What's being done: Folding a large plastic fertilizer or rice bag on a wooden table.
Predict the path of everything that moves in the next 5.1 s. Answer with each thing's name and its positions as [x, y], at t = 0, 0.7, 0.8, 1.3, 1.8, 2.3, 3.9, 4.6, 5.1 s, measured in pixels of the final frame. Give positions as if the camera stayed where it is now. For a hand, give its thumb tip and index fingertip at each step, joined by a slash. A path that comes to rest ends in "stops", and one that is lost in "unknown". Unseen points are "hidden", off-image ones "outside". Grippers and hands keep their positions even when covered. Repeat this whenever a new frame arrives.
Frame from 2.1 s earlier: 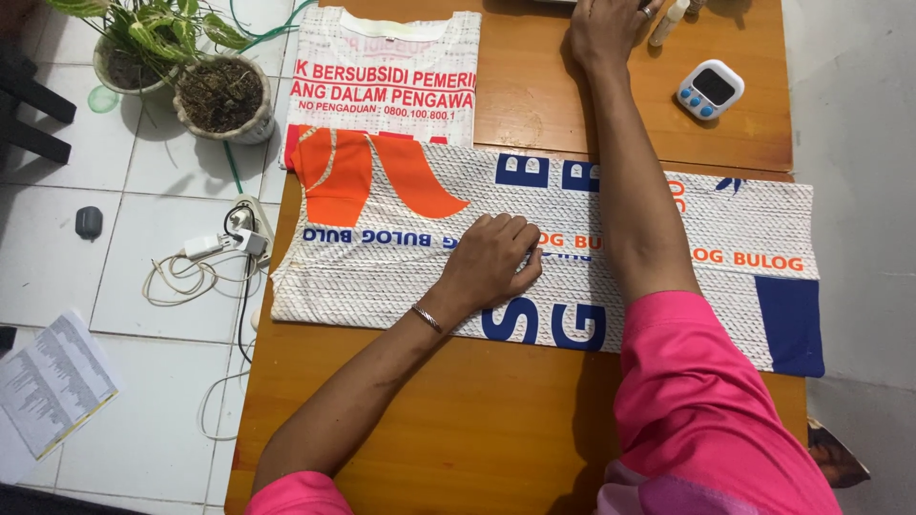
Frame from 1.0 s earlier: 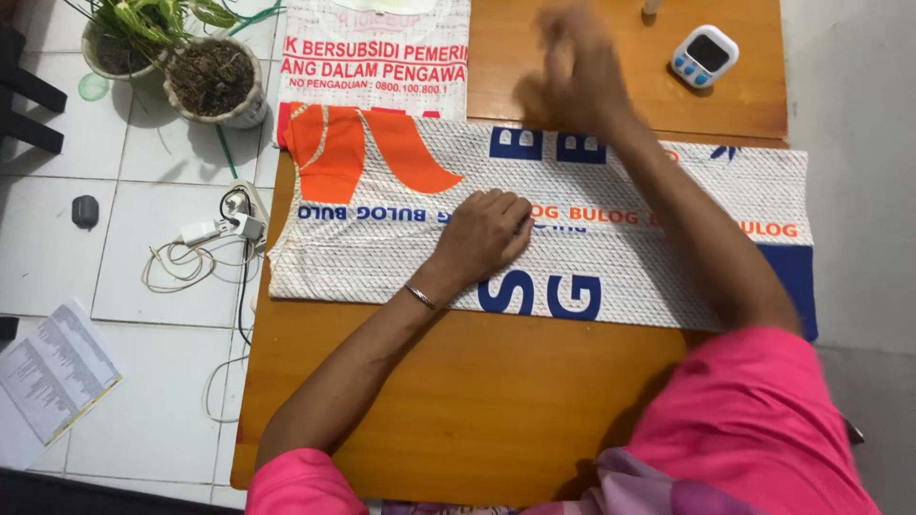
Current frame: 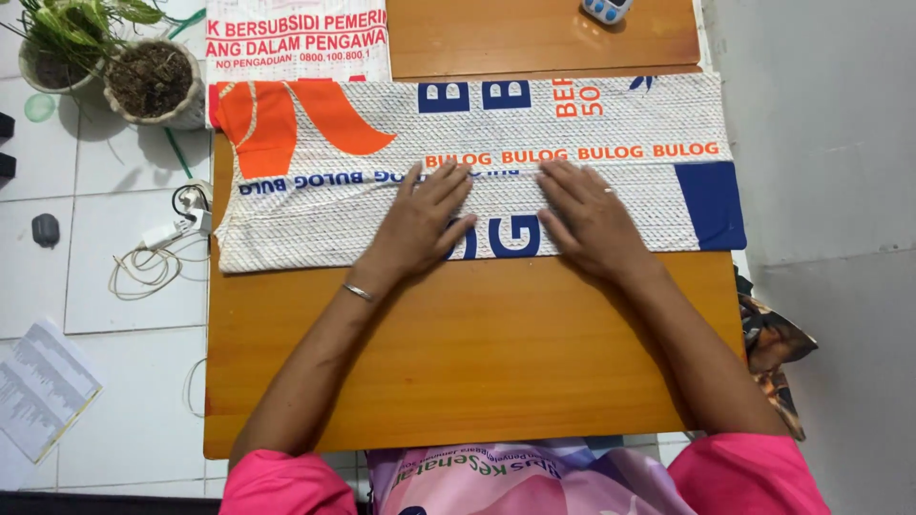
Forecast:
left hand: [467, 220]/[466, 181] [502, 235]/[502, 178] [525, 238]/[528, 179] [589, 230]/[593, 171] [285, 221]/[243, 179] outside unknown
right hand: [544, 213]/[542, 173] [579, 197]/[591, 148] [601, 184]/[612, 138] [690, 147]/[710, 113] [698, 146]/[721, 113] [697, 151]/[723, 118] [631, 172]/[628, 150] [695, 156]/[728, 123] [650, 162]/[681, 115]

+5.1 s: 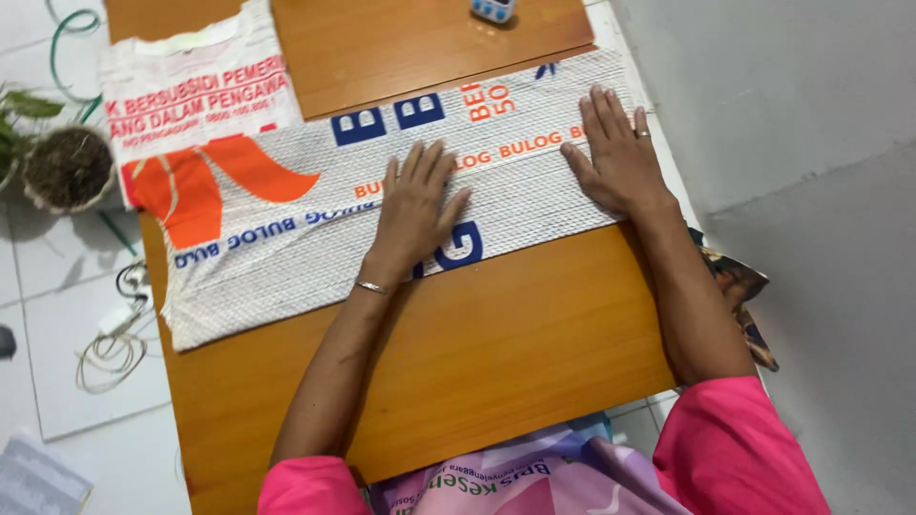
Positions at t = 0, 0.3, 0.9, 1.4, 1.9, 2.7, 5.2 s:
white BULOG rice-bag-print shirt with orange and blue graphics: [408, 195] [408, 195] [408, 195] [408, 195] [408, 195] [408, 209] [417, 238]
left hand: [470, 193]/[454, 155] [455, 193]/[439, 153] [453, 193]/[436, 154] [457, 193]/[440, 150] [596, 156]/[588, 101] [242, 337]/[235, 336] unknown
right hand: [560, 152]/[579, 103] [575, 142]/[598, 94] [575, 142]/[595, 97] [517, 180]/[517, 132] [620, 109]/[629, 100] [632, 134]/[649, 138] [546, 151]/[562, 112]

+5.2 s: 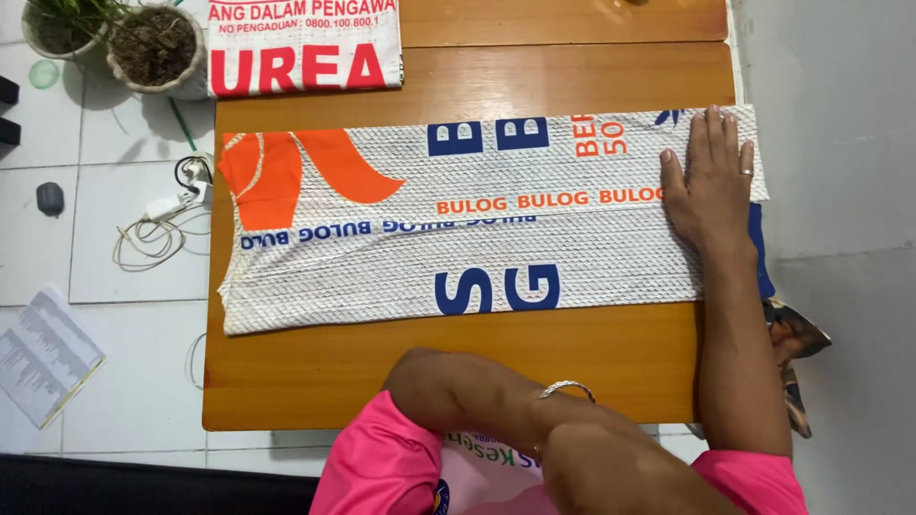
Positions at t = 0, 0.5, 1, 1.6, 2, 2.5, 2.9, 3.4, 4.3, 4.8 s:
right hand: [669, 157]/[703, 115] [672, 159]/[708, 118] [674, 158]/[708, 117] [673, 158]/[708, 117] [676, 157]/[711, 118] [676, 160]/[712, 120] [635, 162]/[668, 109] [655, 142]/[663, 102] [508, 50]/[514, 39] unknown

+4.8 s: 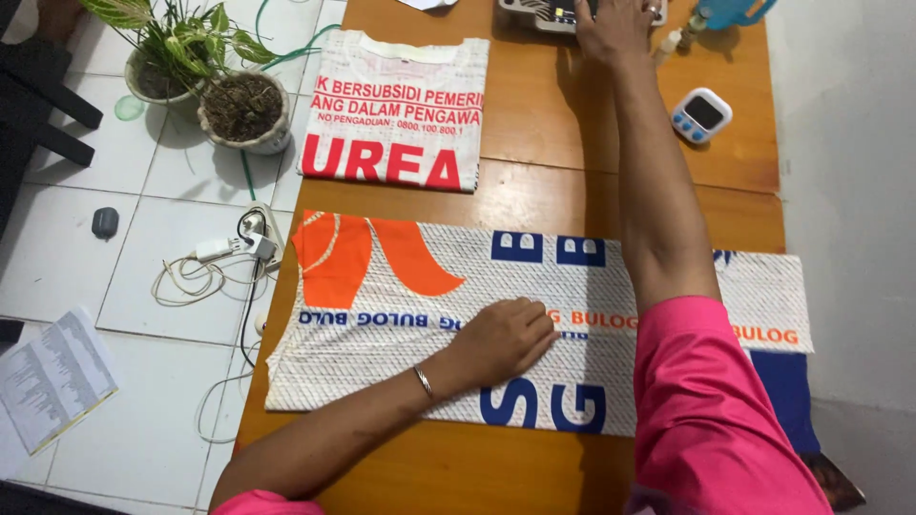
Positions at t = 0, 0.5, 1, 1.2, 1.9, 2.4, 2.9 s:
white BULOG rice-bag-print shirt with orange and blue graphics: [547, 328] [547, 328] [547, 328] [547, 328] [533, 317] [533, 320] [582, 350]
left hand: [557, 341]/[539, 335] [554, 337]/[545, 329] [619, 358]/[628, 330] [721, 346]/[735, 285] [762, 246]/[773, 245] [758, 245]/[760, 244] [750, 214]/[771, 205]

